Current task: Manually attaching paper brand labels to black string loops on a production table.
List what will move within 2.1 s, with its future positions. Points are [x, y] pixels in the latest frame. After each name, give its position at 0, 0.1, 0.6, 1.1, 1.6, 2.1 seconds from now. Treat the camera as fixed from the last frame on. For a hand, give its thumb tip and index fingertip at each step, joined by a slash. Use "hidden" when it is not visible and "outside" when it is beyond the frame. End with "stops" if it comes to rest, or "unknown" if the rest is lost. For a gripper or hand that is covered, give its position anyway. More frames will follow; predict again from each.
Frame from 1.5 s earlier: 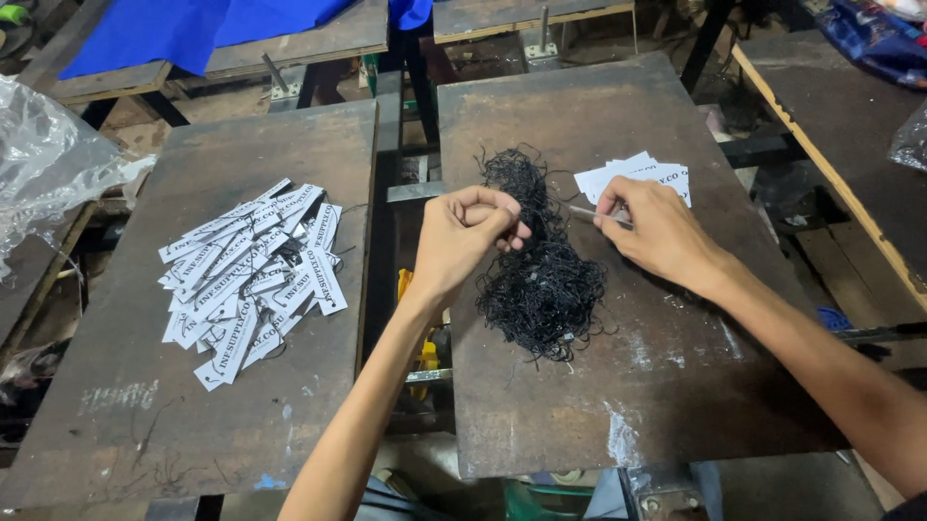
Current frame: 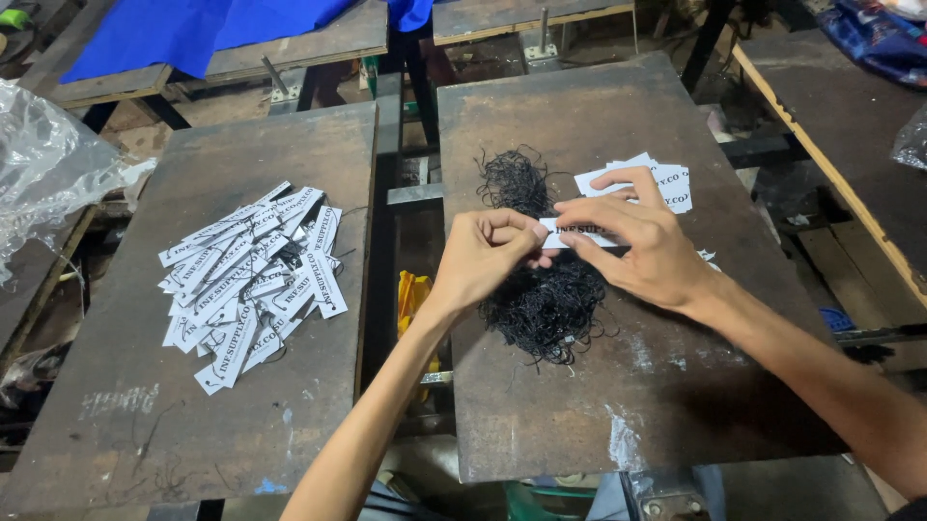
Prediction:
white paper brand label: [582, 233] [577, 235] [570, 225] [559, 202] [551, 197] [534, 185]
thin black string: hidden hidden hidden [537, 165] [545, 147] [540, 145]
left hand: [546, 231]/[552, 233] [549, 234]/[553, 238] [533, 220]/[539, 226] [505, 196]/[504, 212] [497, 196]/[497, 213] [482, 192]/[486, 206]
right hand: [569, 237]/[560, 230] [567, 237]/[557, 232] [556, 221]/[556, 219] [576, 134]/[585, 133] [599, 100]/[604, 102] [606, 109]/[610, 111]

